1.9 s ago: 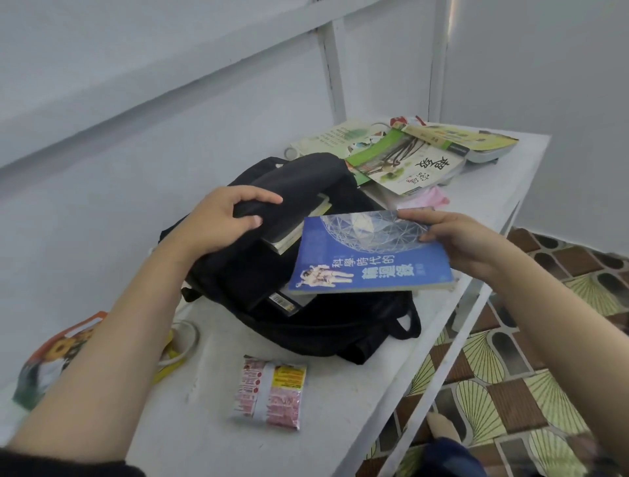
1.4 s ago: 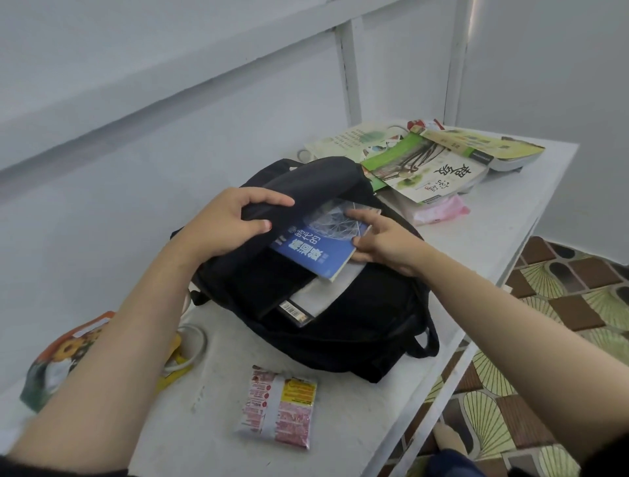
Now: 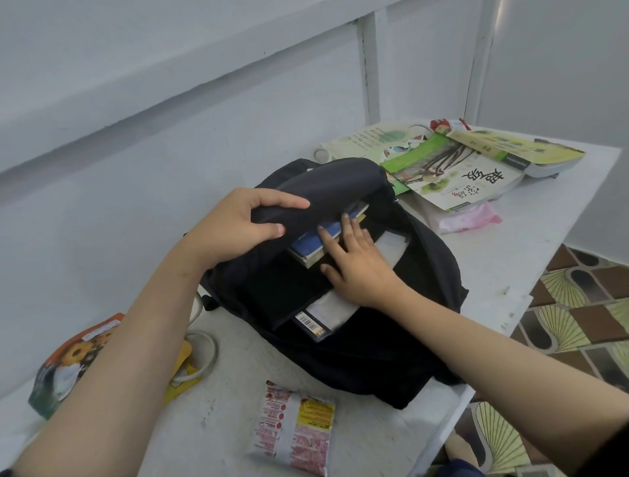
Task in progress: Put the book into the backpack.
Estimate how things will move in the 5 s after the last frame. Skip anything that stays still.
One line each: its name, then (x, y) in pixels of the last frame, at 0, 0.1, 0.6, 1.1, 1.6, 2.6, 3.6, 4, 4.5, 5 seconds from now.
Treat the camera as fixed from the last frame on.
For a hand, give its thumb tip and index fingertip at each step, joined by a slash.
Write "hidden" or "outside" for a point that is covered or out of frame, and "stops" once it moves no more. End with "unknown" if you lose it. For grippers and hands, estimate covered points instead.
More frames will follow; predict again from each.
black backpack: (332, 280) (333, 280) (333, 281) (334, 276) (369, 192) stops
stack of green-and-white book and yellow book: (462, 167) (462, 167) (462, 167) (462, 167) (462, 167) (475, 162) (503, 130) (530, 107) (540, 80) (503, 103)
left hand: (283, 226)/(311, 202) (283, 226)/(312, 203) (283, 226)/(311, 202) (299, 233)/(327, 216) (414, 160)/(428, 147) (464, 138)/(482, 128) (459, 141)/(484, 115) (491, 102)/(502, 78) (489, 86)/(513, 64) (473, 84)/(491, 53)
right hand: (322, 261)/(320, 221) (323, 260)/(318, 222) (321, 268)/(306, 234) (370, 251)/(356, 229) (507, 175)/(506, 156) (519, 157)/(499, 148) (560, 114)/(541, 81) (597, 94)/(599, 50) (620, 72)/outside (567, 111)/(568, 80)

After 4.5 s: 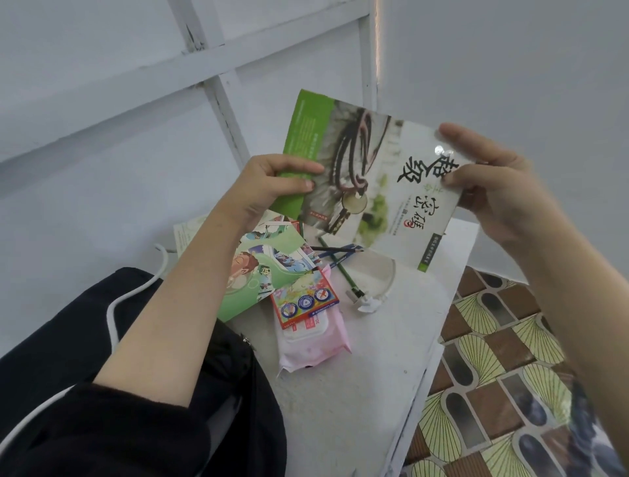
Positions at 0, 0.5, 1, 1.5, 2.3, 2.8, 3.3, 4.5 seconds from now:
black backpack: (133, 379) (133, 379) (133, 379) (133, 379) outside outside outside outside
stack of green-and-white book and yellow book: (369, 182) (333, 209) (283, 283) (250, 440) outside outside outside (103, 419)
left hand: (312, 191)/(324, 173) (282, 199)/(291, 165) (207, 281)/(227, 238) (130, 430)/(170, 376) outside outside/(77, 457) outside/(1, 463) outside
right hand: (440, 182)/(434, 137) (398, 224)/(390, 190) (354, 313)/(345, 250) outside/(327, 394) outside outside outside (84, 476)/(126, 393)

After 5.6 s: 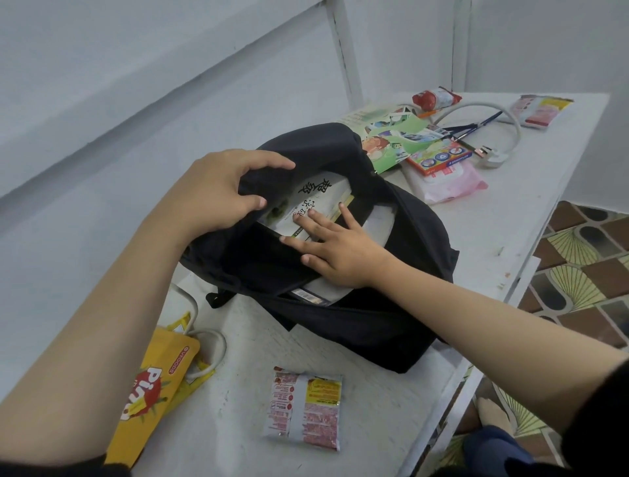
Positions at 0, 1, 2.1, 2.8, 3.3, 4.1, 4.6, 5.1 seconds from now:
black backpack: (322, 251) (329, 263) (314, 271) (314, 271) (314, 271) (314, 271) (302, 254) (316, 246)
stack of green-and-white book and yellow book: (308, 207) (320, 213) hidden hidden hidden hidden hidden hidden
light green illustrated book: (388, 136) (388, 136) (380, 129) (385, 75) (411, 51) (441, 118) (486, 162) (477, 208)
left hand: (263, 198)/(294, 158) (282, 215)/(306, 187) (348, 152)/(344, 144) (330, 95)/(339, 60) (345, 86)/(344, 49) (382, 88)/(369, 55) (427, 305)/(413, 205) (279, 200)/(290, 140)
right hand: (302, 252)/(280, 233) (331, 245)/(319, 236) (419, 116)/(402, 107) (431, 65)/(418, 54) (467, 12)/outside (511, 128)/(495, 89) (551, 193)/(542, 158) (540, 240)/(525, 205)

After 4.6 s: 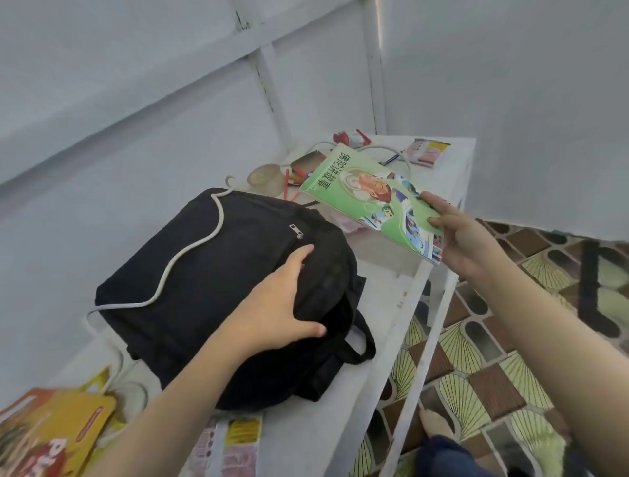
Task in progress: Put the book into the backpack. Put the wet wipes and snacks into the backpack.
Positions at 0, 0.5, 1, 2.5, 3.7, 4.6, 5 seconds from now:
black backpack: (236, 290) (251, 280) (242, 283) (258, 283) (265, 288) (268, 290) (256, 296)
light green illustrated book: (376, 200) (374, 238) (354, 270) (273, 251) (229, 249) (230, 250) hidden
left hand: (331, 330)/(315, 241) (190, 245)/(198, 188) (206, 263)/(226, 252) (178, 251)/(199, 209) (178, 256)/(199, 214) (183, 260)/(203, 218) (222, 266)/(231, 236)
right hand: (428, 223)/(417, 195) (423, 262)/(410, 234) (409, 277)/(393, 252) (324, 241)/(305, 224) (227, 281)/(227, 244) (232, 289)/(223, 256) (286, 252)/(274, 245)

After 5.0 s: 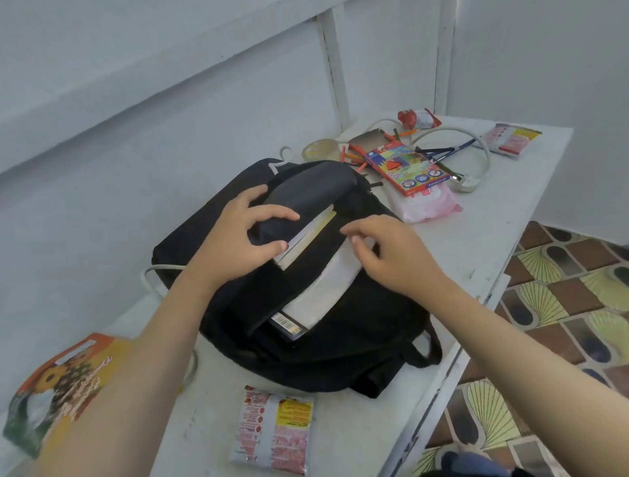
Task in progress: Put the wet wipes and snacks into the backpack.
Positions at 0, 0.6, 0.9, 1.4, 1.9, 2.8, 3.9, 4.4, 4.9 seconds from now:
black backpack: (300, 275) (324, 266) (330, 262) (336, 264) (331, 268) (337, 274) (322, 281) (317, 272) (314, 266)
pink wet wipes pack: (426, 204) (419, 196) (425, 204) (434, 214) (431, 216) (307, 309) (255, 284) (241, 273) (234, 266)
left hand: (286, 243)/(301, 213) (326, 227)/(328, 198) (326, 228)/(327, 199) (329, 240)/(323, 209) (291, 281)/(278, 245) (234, 242)/(244, 222) (228, 243)/(237, 223) (207, 220)/(224, 205) (203, 212)/(222, 199)
right hand: (353, 236)/(340, 227) (395, 206)/(440, 174) (409, 213)/(439, 181) (426, 231)/(442, 196) (435, 213)/(440, 206) (327, 327)/(323, 282) (272, 316)/(253, 306) (261, 306)/(242, 285) (239, 300)/(229, 274)

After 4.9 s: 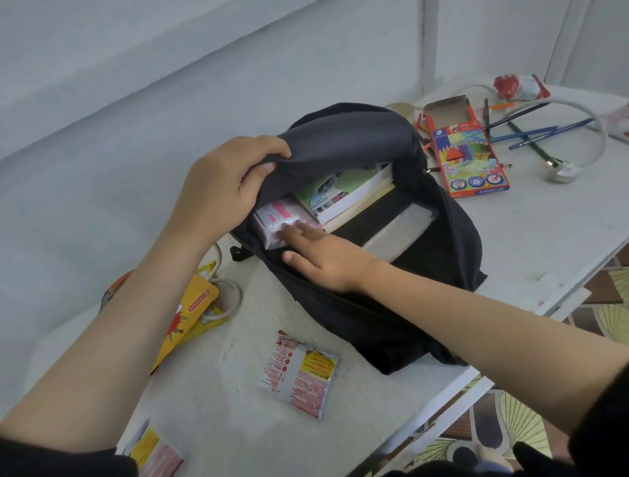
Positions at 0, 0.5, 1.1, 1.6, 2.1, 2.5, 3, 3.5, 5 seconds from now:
black backpack: (362, 231) (360, 240) (318, 244) (318, 244) (318, 244) (318, 244) (318, 244) (324, 254) (327, 245)
yellow Pina biscuit pouch: (167, 313) (167, 313) (167, 313) (140, 315) (125, 310) (117, 248) (297, 214) (454, 205) (433, 278)
left hand: (264, 162)/(283, 152) (271, 182)/(286, 168) (165, 306)/(171, 288) (126, 337)/(127, 320) (108, 334)/(98, 308) (86, 293)/(72, 253) (255, 264)/(255, 222) (354, 341)/(356, 253) (294, 241)/(309, 238)
right hand: (285, 253)/(279, 227) (277, 255)/(274, 229) (199, 312)/(196, 308) (173, 304)/(188, 284) (165, 297)/(146, 279) (147, 233)/(132, 224) (327, 201)/(320, 175) (494, 206)/(499, 175) (463, 268)/(455, 241)

